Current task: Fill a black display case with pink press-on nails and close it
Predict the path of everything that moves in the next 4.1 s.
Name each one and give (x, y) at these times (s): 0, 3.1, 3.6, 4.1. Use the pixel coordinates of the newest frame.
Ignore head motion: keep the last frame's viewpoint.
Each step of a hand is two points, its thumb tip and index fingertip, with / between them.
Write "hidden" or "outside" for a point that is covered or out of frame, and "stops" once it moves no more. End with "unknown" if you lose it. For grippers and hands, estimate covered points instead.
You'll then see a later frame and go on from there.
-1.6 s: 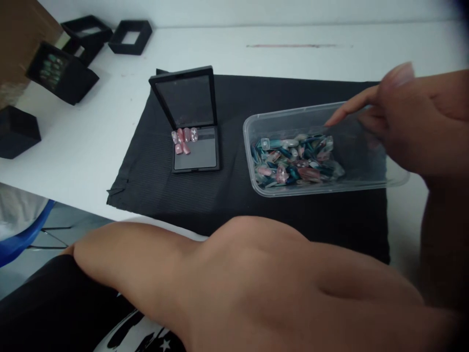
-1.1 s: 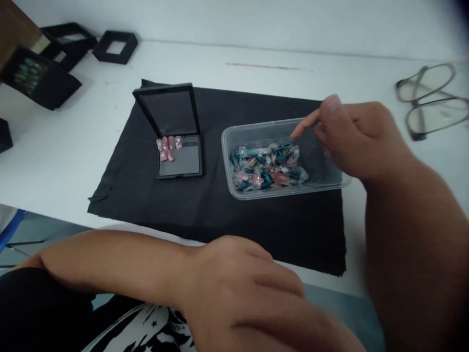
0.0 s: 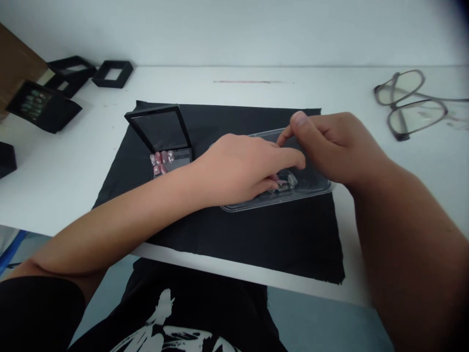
clear plastic tub of press-on nails: (282, 170) (293, 142) (288, 138) (288, 138)
glossy pink press-on nail: hidden (218, 208) (219, 214) (224, 225)
left hand: (271, 179)/(293, 169) (222, 222)/(213, 208) (212, 226)/(212, 217) (226, 225)/(222, 224)
right hand: (290, 112)/(282, 151) (327, 92)/(311, 132) unknown

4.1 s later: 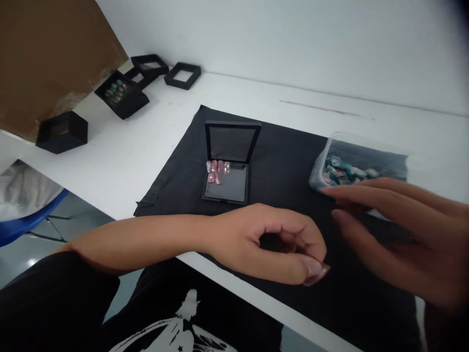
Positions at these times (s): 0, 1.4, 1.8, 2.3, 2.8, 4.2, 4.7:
glossy pink press-on nail: (318, 275) (302, 200) (241, 173) (237, 172) (235, 173) (233, 168) (235, 168)
left hand: (326, 278)/(312, 272) (278, 303)/(228, 276) (241, 313)/(219, 282) (238, 294)/(232, 280) (241, 274)/(250, 270) (246, 271)/(241, 263) (246, 259)/(234, 249)
right hand: (329, 214)/(321, 196) (280, 203)/(284, 181) (237, 183)/(239, 171) (236, 179)/(238, 166) (243, 175)/(234, 170) (237, 172)/(237, 158) (227, 178)/(222, 162)

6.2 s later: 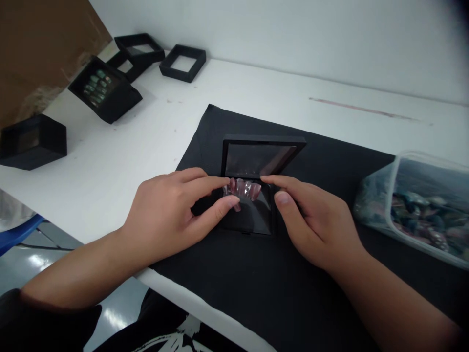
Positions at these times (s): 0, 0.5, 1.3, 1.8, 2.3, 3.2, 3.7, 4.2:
left hand: (234, 197)/(228, 183) (233, 202)/(228, 181) (234, 213)/(232, 199) (239, 241)/(246, 213) (204, 264)/(197, 253) (165, 154)/(162, 133) (149, 130)/(150, 115) unknown
right hand: (275, 194)/(263, 179) (275, 195)/(263, 182) (273, 195)/(262, 182) (273, 195)/(262, 181) (278, 195)/(263, 182) (282, 195)/(264, 181) (284, 189)/(260, 178) (252, 204)/(252, 178)

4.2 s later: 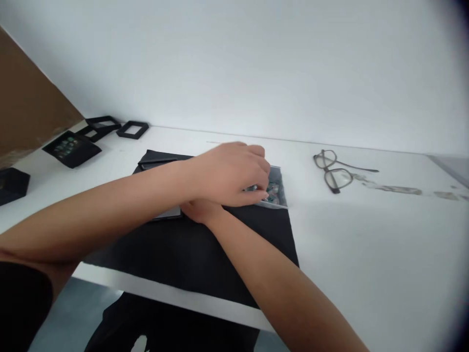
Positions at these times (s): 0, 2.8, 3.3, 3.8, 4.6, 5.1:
left hand: (266, 190)/(255, 196) (267, 185)/(263, 185) (272, 182)/(273, 184) (186, 207)/(196, 194) (160, 210)/(166, 222) (158, 207)/(163, 222)
right hand: (169, 200)/(171, 187) (162, 207)/(158, 196) (163, 212)/(158, 199) (168, 193)/(163, 190) (158, 209)/(158, 199) (161, 213)/(163, 215)

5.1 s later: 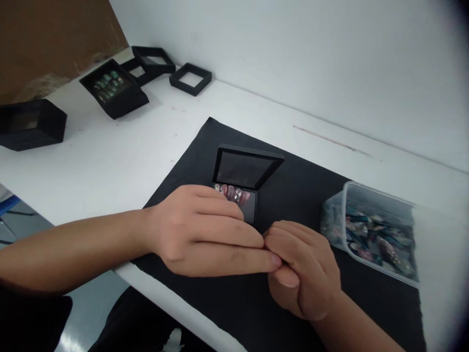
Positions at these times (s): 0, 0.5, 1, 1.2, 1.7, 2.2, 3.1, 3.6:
pink press-on nail with green accent: hidden hidden hidden (261, 251) (267, 234) (266, 241) (250, 234) (251, 245)
left hand: (268, 259)/(258, 274) (256, 254)/(268, 256) (256, 249)/(262, 260) (260, 250)/(265, 250) (262, 249)/(256, 238) (254, 249)/(256, 246) (241, 234)/(244, 235) (240, 247)/(247, 249)
right hand: (277, 277)/(257, 259) (257, 256)/(249, 252) (264, 252)/(256, 255) (265, 243)/(256, 255) (277, 234)/(261, 256) (275, 238)/(258, 258) (245, 241)/(248, 235) (241, 249)/(245, 250)

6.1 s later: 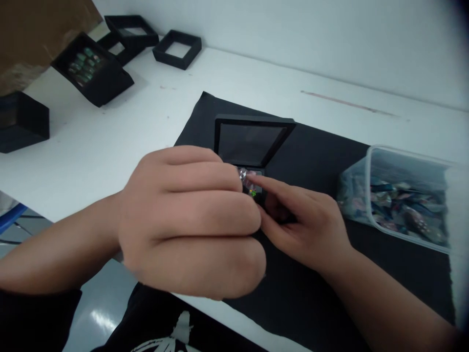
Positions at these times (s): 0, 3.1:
left hand: (304, 238)/(248, 235) (237, 211)/(246, 220)
right hand: (256, 202)/(244, 177) (351, 224)/(356, 203)

